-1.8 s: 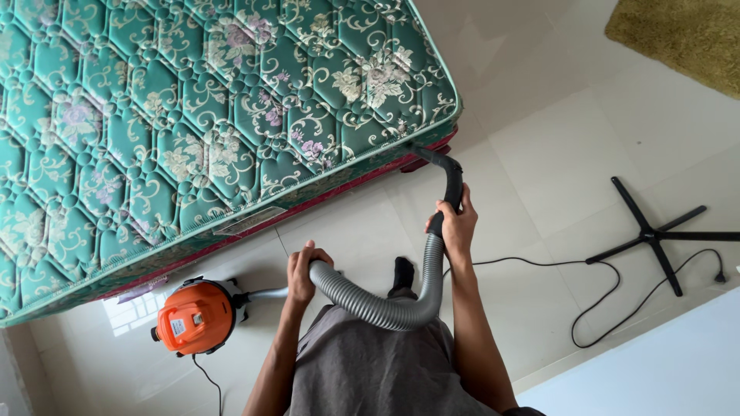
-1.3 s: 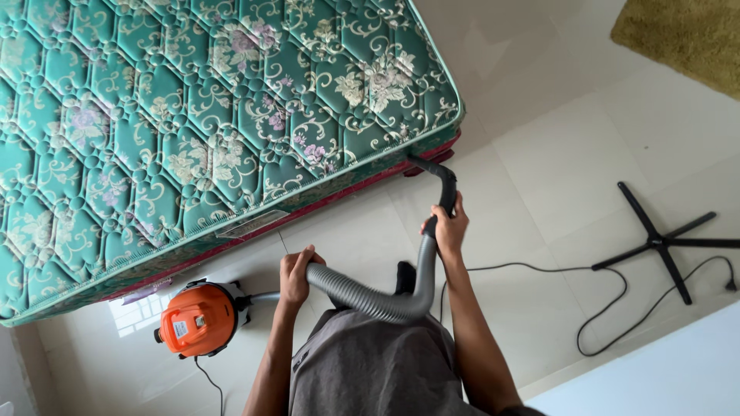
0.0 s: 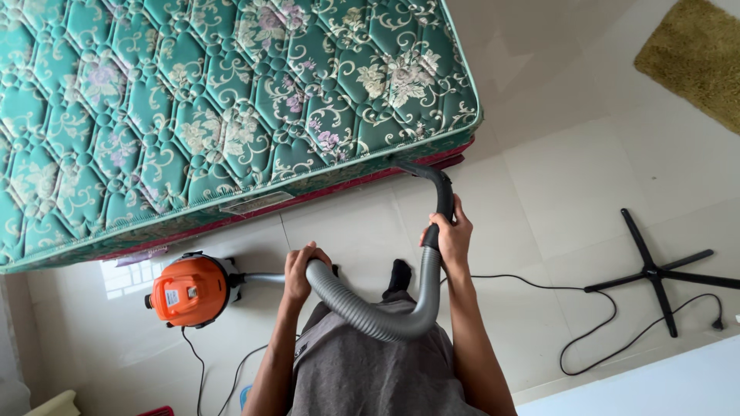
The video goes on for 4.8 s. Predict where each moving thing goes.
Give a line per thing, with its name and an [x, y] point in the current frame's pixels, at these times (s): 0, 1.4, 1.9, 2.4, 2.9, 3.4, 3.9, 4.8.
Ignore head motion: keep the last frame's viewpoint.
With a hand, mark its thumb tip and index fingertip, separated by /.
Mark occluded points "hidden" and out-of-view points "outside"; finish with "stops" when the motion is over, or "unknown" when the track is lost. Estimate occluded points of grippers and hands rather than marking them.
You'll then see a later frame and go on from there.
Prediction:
grey vacuum hose with black nozzle: [432, 243] [328, 249] [355, 261] [384, 271] [421, 252] [451, 240] [455, 242] [478, 240]
left hand: [311, 244]/[327, 267] [232, 254]/[254, 275] [240, 251]/[256, 274] [259, 248]/[271, 271] [302, 248]/[313, 269] [330, 253]/[345, 275] [346, 261]/[360, 281] [346, 256]/[361, 275]
right hand: [434, 217]/[444, 192] [325, 226]/[332, 201] [359, 235]/[376, 210] [391, 242]/[422, 216] [426, 223]/[451, 197] [450, 215]/[469, 185] [453, 217]/[470, 186] [472, 215]/[490, 181]

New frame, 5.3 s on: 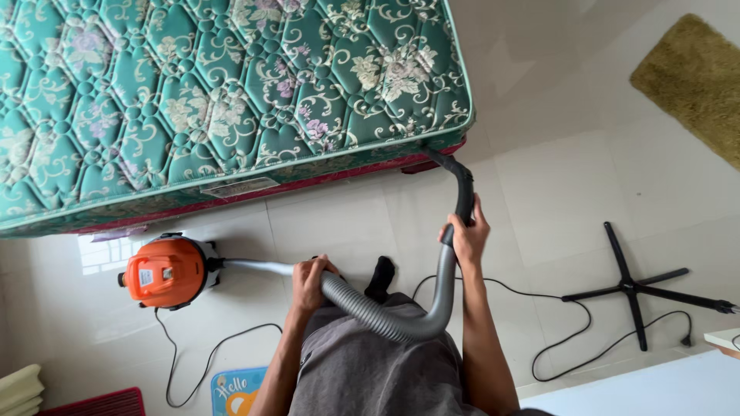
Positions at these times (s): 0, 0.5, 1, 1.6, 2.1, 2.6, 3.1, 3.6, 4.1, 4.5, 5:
grey vacuum hose with black nozzle: [449, 242] [438, 234] [443, 248] [459, 246] [453, 260] [453, 253] [458, 248] [454, 254] [452, 235] [451, 225] [450, 233]
left hand: [325, 257]/[336, 272] [325, 255]/[332, 273] [320, 256]/[328, 275] [322, 251]/[334, 273] [314, 249]/[328, 272] [313, 248]/[326, 271] [316, 249]/[328, 269] [318, 250]/[330, 273] [330, 255]/[339, 273] [340, 257]/[344, 276] [331, 259]/[341, 279]
right hand: [451, 217]/[472, 190] [439, 212]/[462, 189] [445, 224]/[469, 197] [463, 218]/[494, 192] [459, 233]/[490, 205] [460, 224]/[492, 196] [467, 221]/[499, 196] [462, 227]/[494, 201] [459, 210]/[488, 188] [458, 202]/[483, 184] [455, 212]/[482, 187]

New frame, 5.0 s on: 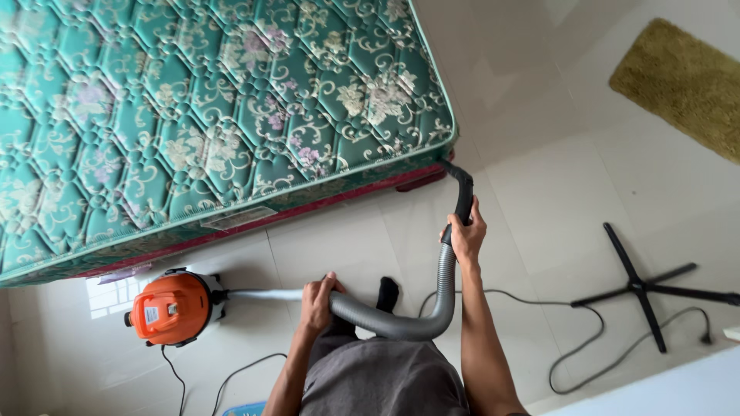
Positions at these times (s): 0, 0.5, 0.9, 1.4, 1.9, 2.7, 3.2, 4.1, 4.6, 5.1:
grey vacuum hose with black nozzle: [447, 240] [454, 260] [453, 253] [450, 254] [460, 260] [420, 240] [375, 249] [275, 278] [224, 296] [202, 298]
left hand: [330, 273]/[342, 293] [329, 271]/[340, 292] [336, 270]/[345, 292] [330, 268]/[349, 292] [322, 270]/[348, 294] [319, 276]/[347, 297] [274, 304]/[314, 319] [177, 332]/[223, 341] [136, 359]/[185, 364] [112, 388]/[163, 384]
right hand: [452, 219]/[476, 193] [453, 233]/[475, 202] [455, 228]/[475, 200] [452, 230]/[467, 205] [460, 235]/[478, 204] [412, 219]/[415, 193] [366, 228]/[373, 198] [270, 255]/[280, 221] [218, 273]/[222, 241] [193, 275]/[196, 241]

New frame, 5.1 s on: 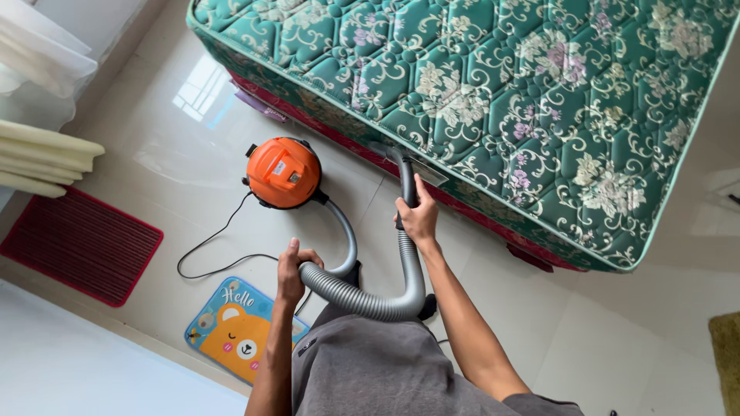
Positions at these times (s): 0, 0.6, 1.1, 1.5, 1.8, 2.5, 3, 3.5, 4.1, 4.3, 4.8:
grey vacuum hose with black nozzle: [404, 228] [468, 230] [629, 315] [730, 361] [716, 345] [633, 271] [649, 249] [623, 229] [662, 237] [660, 230] [633, 218]
left hand: [289, 240]/[321, 268] [317, 239]/[338, 265] [378, 222]/[390, 239] [448, 228]/[447, 237] [535, 235]/[529, 244] [564, 128]/[598, 135] [611, 115]/[626, 98] [601, 98]/[586, 116] [670, 104]/[664, 109] [683, 100]/[654, 124] [642, 94]/[627, 113]
right hand: [400, 199]/[416, 173] [453, 199]/[479, 152] [680, 297]/[683, 263] outside [712, 318]/[728, 300] [601, 265]/[599, 257] [606, 232]/[620, 239] [598, 210]/[599, 213] [617, 226]/[623, 233] [619, 228]/[628, 230] [597, 204]/[600, 210]

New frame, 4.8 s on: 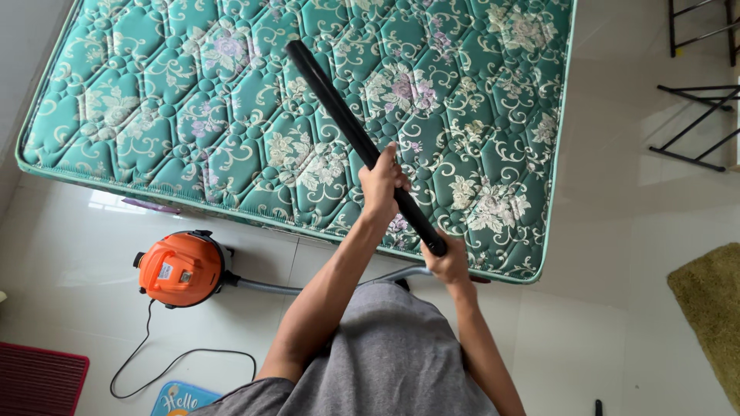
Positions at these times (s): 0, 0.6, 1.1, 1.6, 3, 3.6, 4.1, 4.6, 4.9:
grey vacuum hose with black nozzle: [441, 257] [446, 269] [445, 257] [448, 261] [444, 265] [434, 265] [442, 273] [411, 283] [380, 281]
left hand: [396, 145]/[390, 165] [407, 149]/[409, 159] [413, 153]/[403, 170] [411, 159]/[415, 165] [400, 168]/[401, 177] [402, 177]/[391, 189] [392, 204]/[393, 220] [322, 265]/[340, 243] [396, 299]/[391, 279]
right hand: [424, 242]/[429, 247] [429, 257]/[441, 259] [428, 242]/[430, 246] [430, 246]/[432, 250] [417, 261]/[428, 262] [420, 260]/[427, 259] [418, 276]/[431, 272] [389, 282]/[402, 289] [357, 245]/[371, 255]

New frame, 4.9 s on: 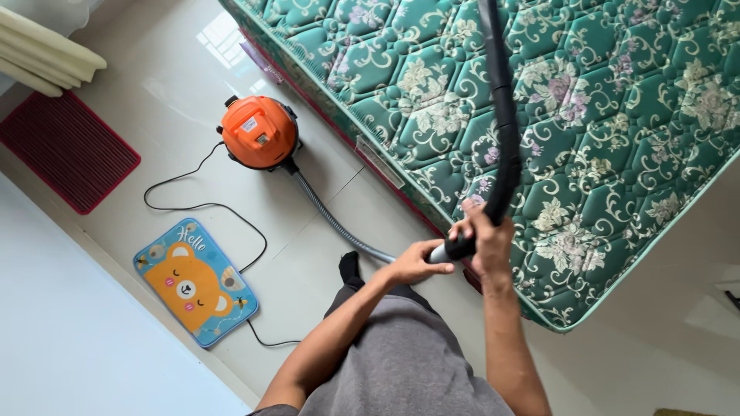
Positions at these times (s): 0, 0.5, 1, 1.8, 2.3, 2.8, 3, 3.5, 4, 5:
grey vacuum hose with black nozzle: [456, 250] [493, 232] [483, 253] [518, 223] [496, 192] [495, 206] [460, 201] [501, 207] [485, 177] [419, 205]
left hand: [453, 274]/[454, 256] [376, 250]/[374, 254] [361, 247]/[343, 247] [373, 205]/[366, 220] [390, 205]/[381, 217] [367, 210]/[364, 226] [375, 213]/[366, 224] [364, 205]/[360, 219] [339, 202]/[342, 223] [281, 173]/[284, 195]
right hand: [468, 205]/[474, 221] [530, 175]/[527, 194] [472, 195]/[505, 163] [490, 173]/[494, 162] [466, 153]/[478, 142] [477, 167]/[492, 130] [426, 161]/[431, 121] [477, 166]/[487, 127] [476, 134]/[495, 101] [404, 164]/[418, 125]

